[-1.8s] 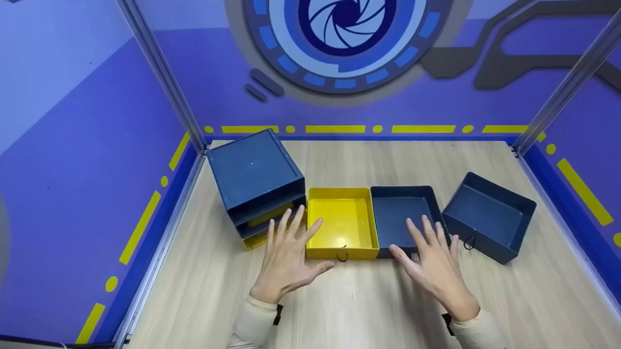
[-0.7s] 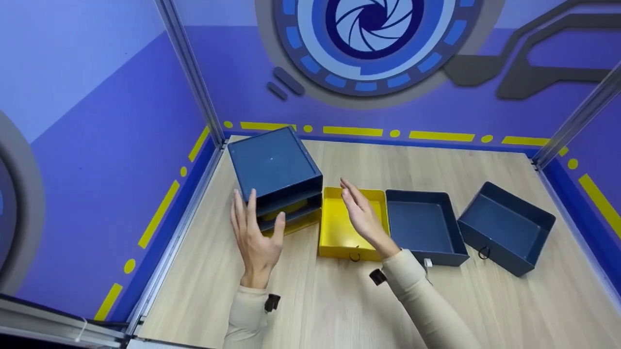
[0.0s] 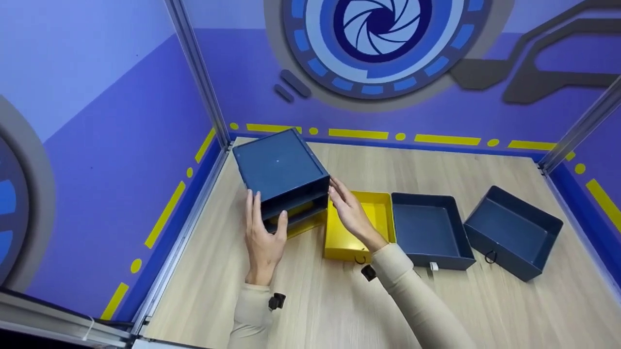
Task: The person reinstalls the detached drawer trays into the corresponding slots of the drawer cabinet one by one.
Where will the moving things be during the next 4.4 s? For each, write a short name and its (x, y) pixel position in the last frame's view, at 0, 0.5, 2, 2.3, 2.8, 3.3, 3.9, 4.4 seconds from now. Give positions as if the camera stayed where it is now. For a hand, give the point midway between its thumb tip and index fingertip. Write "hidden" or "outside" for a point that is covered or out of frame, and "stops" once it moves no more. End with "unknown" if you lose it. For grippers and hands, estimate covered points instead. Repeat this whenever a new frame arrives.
blue and yellow drawer cabinet: (283, 180) (280, 183) (279, 192) stops
blue drawer tray with black loop: (513, 233) (513, 233) (513, 233) (513, 233) (512, 230) (513, 228) (523, 229) (490, 204)
left hand: (276, 206) (288, 217) (277, 211) stops
right hand: (334, 186) (336, 181) (470, 237) (493, 246) (504, 251) (501, 250) (521, 255) (494, 242)

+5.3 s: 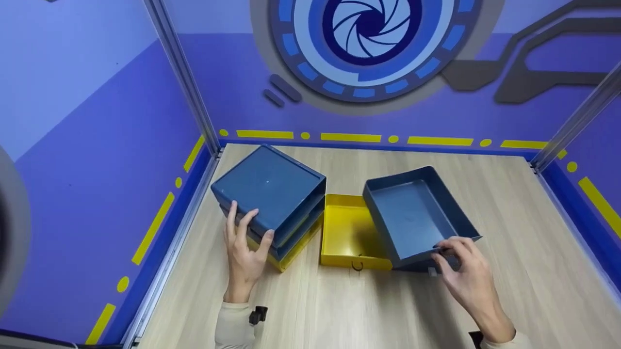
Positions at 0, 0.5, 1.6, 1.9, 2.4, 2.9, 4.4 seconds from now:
blue drawer tray with black loop: (417, 217) (367, 237) (331, 240) (329, 239) stops
right hand: (437, 255) (398, 273) (369, 274) (363, 272) (361, 271) (370, 276) (363, 272)

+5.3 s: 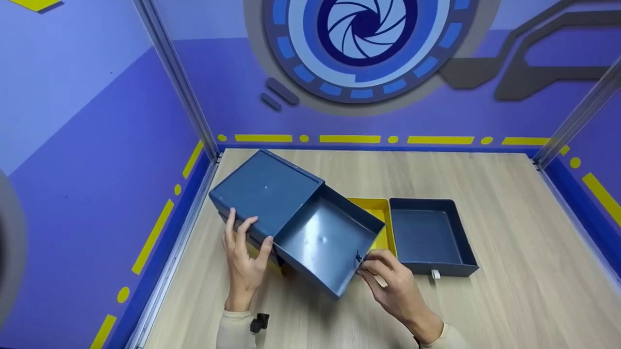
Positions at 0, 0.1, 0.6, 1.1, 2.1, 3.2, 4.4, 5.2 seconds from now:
blue drawer tray with black loop: (324, 239) (324, 238) (323, 237) (321, 237) (319, 234) (317, 233) stops
right hand: (362, 273) (361, 273) (360, 271) (357, 270) (354, 268) (352, 266) stops

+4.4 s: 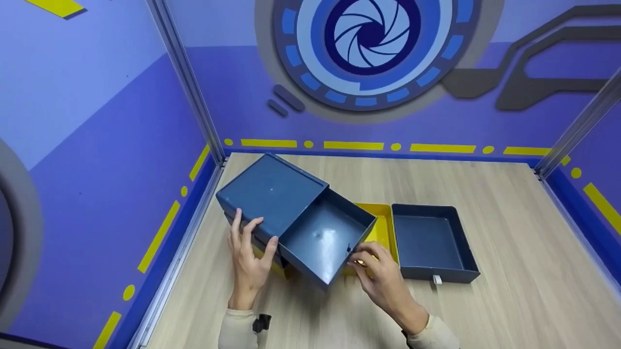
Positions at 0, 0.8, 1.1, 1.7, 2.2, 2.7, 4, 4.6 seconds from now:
right hand: (353, 265) (351, 264) (351, 263) (348, 262) (346, 260) (345, 259) (339, 256) (336, 254)

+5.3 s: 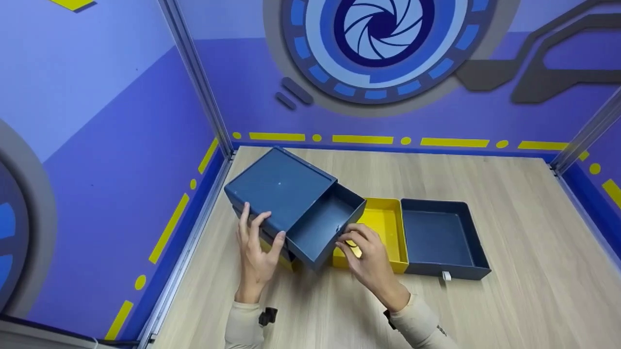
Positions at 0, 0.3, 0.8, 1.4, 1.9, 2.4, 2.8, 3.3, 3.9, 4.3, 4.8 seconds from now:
right hand: (341, 246) (340, 245) (338, 244) (336, 241) (333, 239) (331, 237) (327, 235) (324, 233) (320, 229) (318, 228) (315, 226)

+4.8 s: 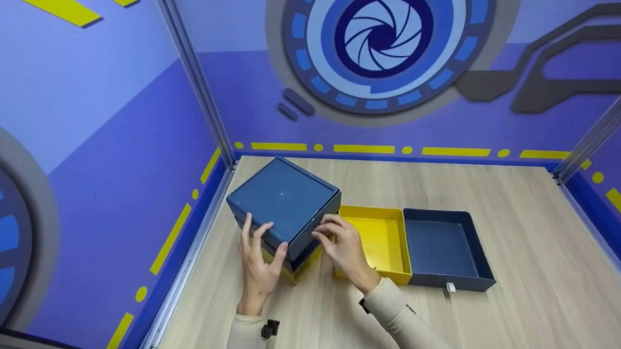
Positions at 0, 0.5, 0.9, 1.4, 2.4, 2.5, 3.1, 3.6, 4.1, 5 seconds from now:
blue drawer tray with white tab: (447, 249) (447, 249) (447, 249) (447, 249) (447, 249) (447, 249) (448, 250) (458, 235) (416, 234) (363, 259)
right hand: (317, 237) (315, 235) (320, 233) (365, 246) (433, 279) (435, 280) (439, 280) (450, 271) (421, 277) (387, 303)

